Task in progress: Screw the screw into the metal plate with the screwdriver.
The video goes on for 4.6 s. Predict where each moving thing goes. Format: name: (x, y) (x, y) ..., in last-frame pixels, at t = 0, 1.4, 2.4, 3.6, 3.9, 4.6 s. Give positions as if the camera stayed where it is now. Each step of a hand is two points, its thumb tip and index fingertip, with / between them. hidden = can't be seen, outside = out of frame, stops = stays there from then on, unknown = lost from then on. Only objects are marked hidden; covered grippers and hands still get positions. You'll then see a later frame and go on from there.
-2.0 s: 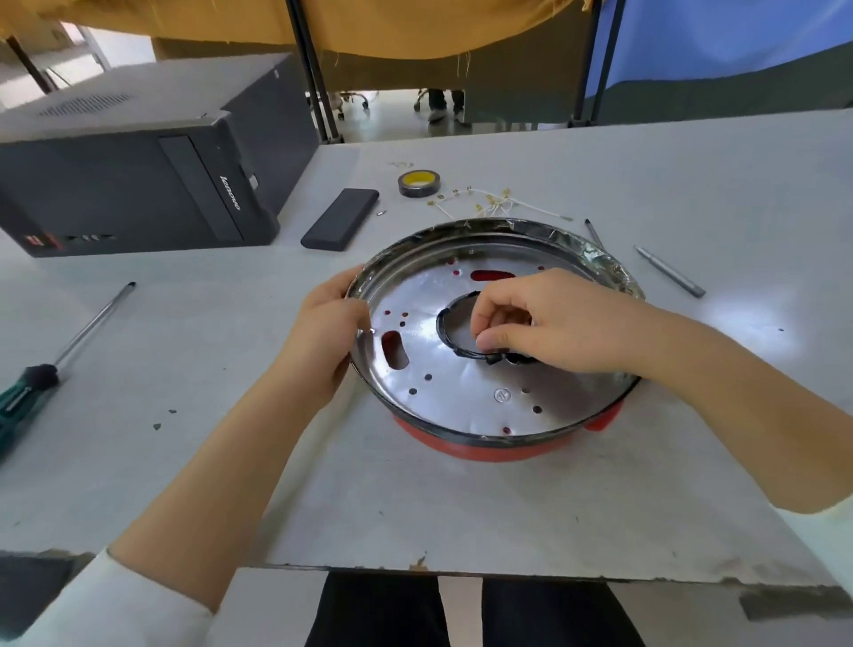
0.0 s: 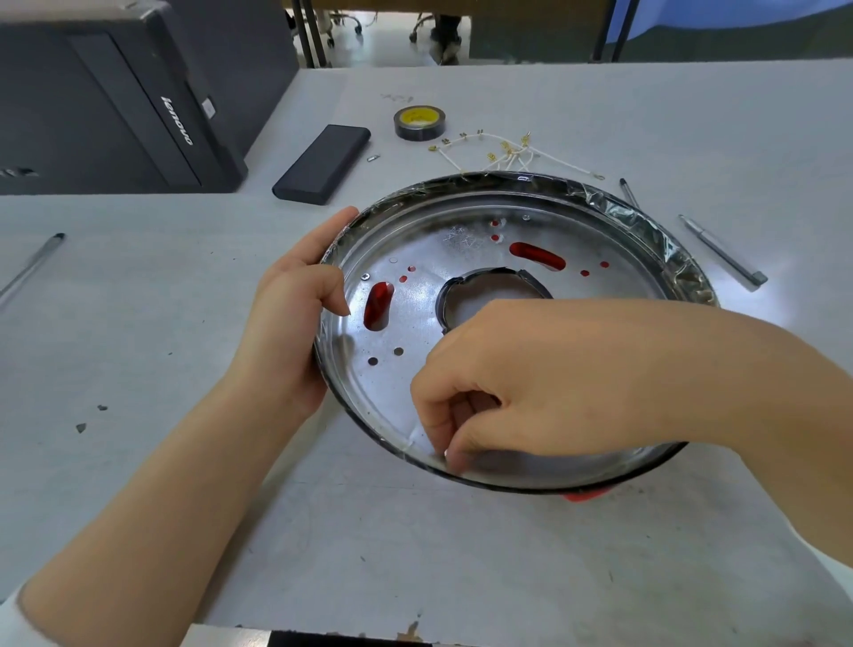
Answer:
orange and navy screwdriver: (629, 193) (629, 193) (629, 193) (629, 193) (690, 336) outside
left hand: (344, 315)/(368, 219) (347, 308)/(369, 218) (347, 300)/(368, 220) (354, 265)/(372, 222) (352, 268)/(373, 225) (338, 261)/(351, 222)
right hand: (428, 461)/(436, 455) (426, 451)/(438, 452) (426, 437)/(438, 447) (665, 251)/(682, 269) (666, 318)/(707, 351) outside

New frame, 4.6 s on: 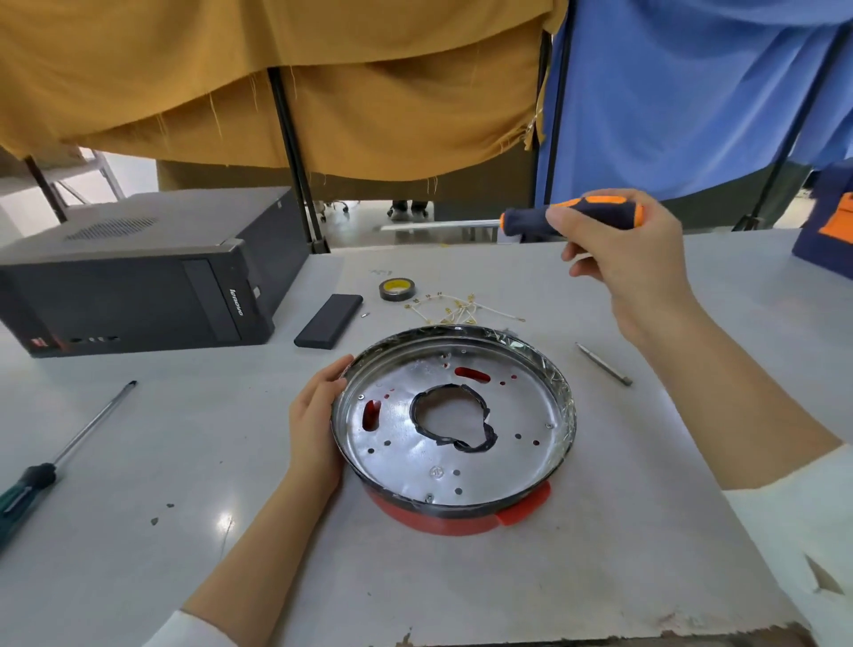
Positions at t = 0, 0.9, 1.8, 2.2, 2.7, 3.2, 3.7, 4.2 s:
orange and navy screwdriver: (529, 223) (431, 278) (438, 281) (477, 263) (525, 254) (544, 250) (545, 251) (534, 252)
small silver screw: (428, 499) (428, 499) (428, 499) (428, 461) (435, 451) (431, 441) (427, 443) (423, 443)
left hand: (349, 385)/(358, 360) (339, 385)/(346, 360) (341, 385)/(346, 360) (400, 411)/(416, 389) (443, 456)/(451, 443) (445, 441)/(447, 434) (438, 445)/(446, 436) (436, 447)/(438, 439)
right hand: (553, 208)/(578, 201) (402, 173)/(425, 221) (412, 176)/(434, 230) (476, 147)/(483, 191) (545, 143)/(543, 172) (577, 132)/(570, 164) (580, 136)/(571, 165) (562, 138)/(558, 174)

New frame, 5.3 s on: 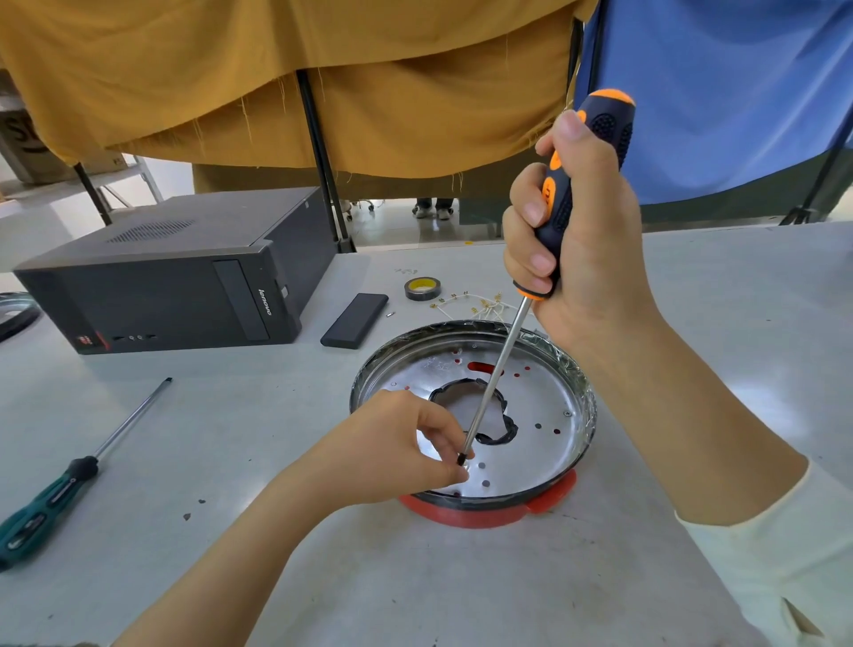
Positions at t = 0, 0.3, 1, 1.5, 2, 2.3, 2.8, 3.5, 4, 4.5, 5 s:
orange and navy screwdriver: (542, 264) (515, 277) (485, 288) (474, 292) (466, 302) (456, 307) (439, 315) (428, 322) (430, 324) (444, 324) (438, 327)
small silver screw: (458, 467) hidden hidden hidden (459, 494) (455, 497) (444, 501) (430, 502) hidden hidden hidden
left hand: (473, 468)/(475, 469) (469, 477)/(452, 478) (470, 481)/(464, 474) (459, 476)/(471, 482) (462, 484)/(468, 487) (422, 401)/(438, 365) (379, 405)/(372, 365) (374, 404)/(374, 367) (381, 405)/(376, 366) stops
right hand: (548, 128)/(551, 192) (503, 150)/(507, 199) (451, 168)/(463, 213) (434, 166)/(451, 188) (421, 179)/(439, 204) (443, 171)/(404, 184) (371, 202)/(389, 189) (375, 189)/(363, 170) (383, 195)/(356, 172) (385, 205)/(379, 172) (389, 207)/(380, 190)

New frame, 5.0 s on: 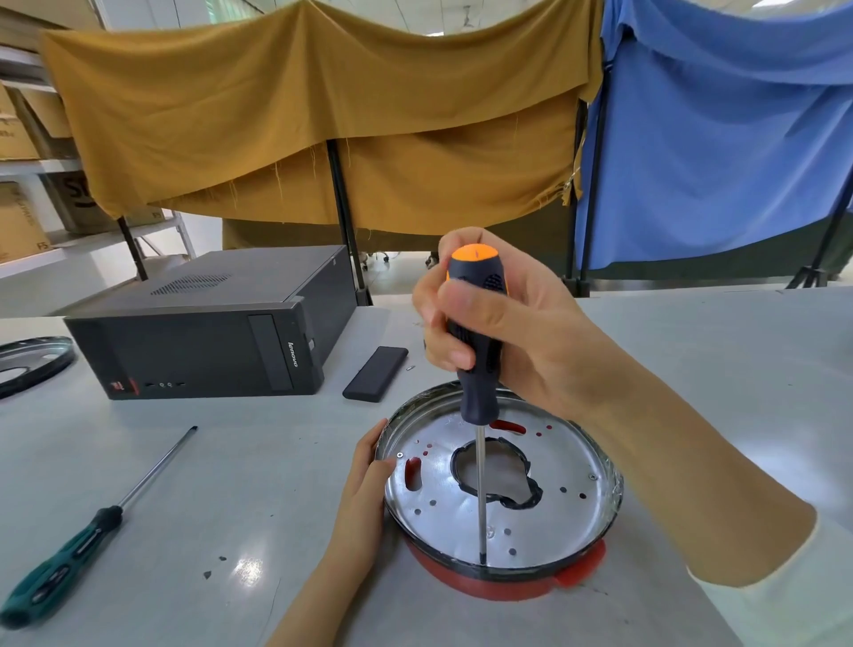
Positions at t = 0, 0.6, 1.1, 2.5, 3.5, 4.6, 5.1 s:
round metal plate with red base: (501, 482) (500, 484) (499, 481) (538, 489) (535, 491) (532, 485) (538, 493)
orange and navy screwdriver: (480, 398) (472, 404) (478, 395) (445, 359) (431, 347) (428, 354) (440, 359)
left hand: (405, 468)/(401, 423) (404, 465)/(399, 423) (403, 475)/(406, 421) (436, 441)/(454, 435) (440, 438)/(451, 417) (429, 445)/(454, 413) (435, 447)/(458, 417)
right hand: (439, 291)/(431, 276) (450, 292)/(393, 269) (421, 303)/(434, 278) (414, 280)/(437, 255) (387, 255)/(407, 277) (372, 239)/(402, 256) (393, 248)/(410, 267)

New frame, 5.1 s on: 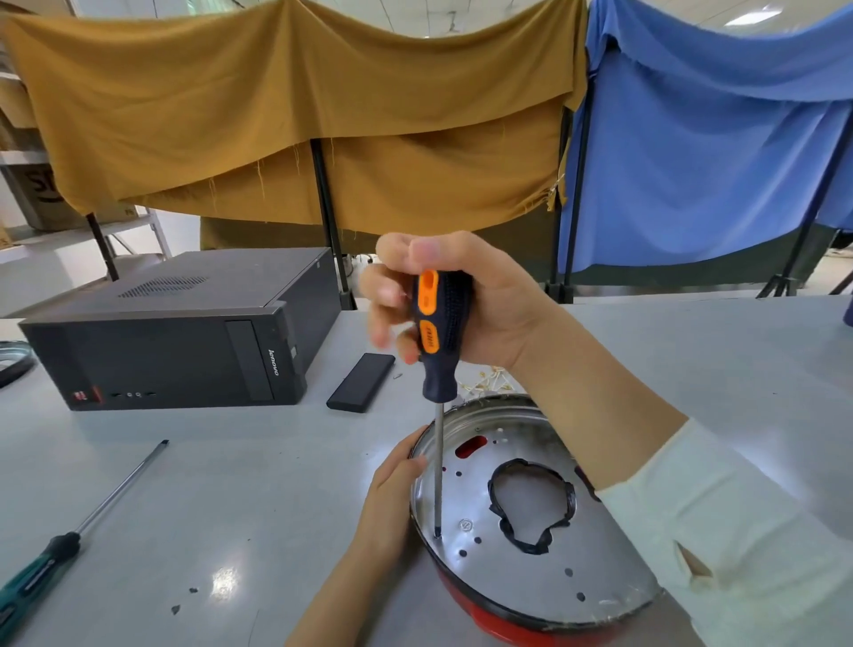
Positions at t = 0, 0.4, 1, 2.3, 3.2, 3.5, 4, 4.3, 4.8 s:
orange and navy screwdriver: (440, 378) (434, 375) (429, 376) (444, 387) (428, 374) (430, 382) (443, 381) (435, 384) (421, 384)
small silver screw: (437, 539) (444, 540) (443, 542) (451, 547) (443, 547) (445, 550) (446, 550) (446, 556) (447, 559)
left hand: (426, 464)/(451, 432) (422, 468)/(450, 433) (422, 471)/(448, 432) (428, 470)/(453, 435) (433, 469)/(456, 435) (421, 473)/(445, 437) (423, 478)/(439, 431) (429, 483)/(456, 438) (447, 472)/(465, 427)
right hand: (389, 255)/(408, 275) (375, 256)/(391, 278) (363, 261)/(386, 282) (385, 279)/(400, 314) (372, 251)/(379, 270) (373, 246)/(391, 281) (410, 234)/(409, 280) (380, 262)/(364, 297) (356, 257)/(380, 295)

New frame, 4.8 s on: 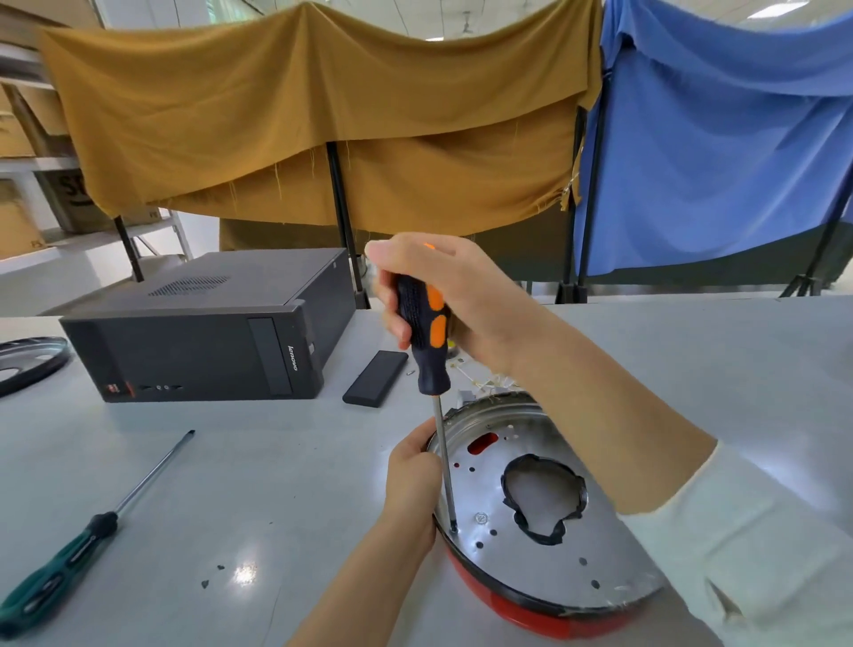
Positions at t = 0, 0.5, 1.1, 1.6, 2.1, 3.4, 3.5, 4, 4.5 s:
orange and navy screwdriver: (432, 374) (454, 374) (459, 372) (442, 374) (448, 378) (439, 377) (445, 382) (460, 374) (447, 391)
left hand: (457, 462)/(474, 419) (443, 470)/(446, 419) (438, 476)/(433, 417) (434, 472)/(427, 419) (436, 474)/(430, 422) (440, 464)/(425, 418) (442, 463)/(426, 417) (427, 479)/(421, 418) (449, 459)/(446, 421)
right hand: (373, 257)/(395, 291) (420, 236)/(425, 276) (418, 245)/(437, 289) (391, 261)/(410, 285) (397, 269)/(417, 287) (382, 259)/(399, 293) (393, 268)/(408, 298) (444, 238)/(440, 271) (386, 312)/(401, 321)

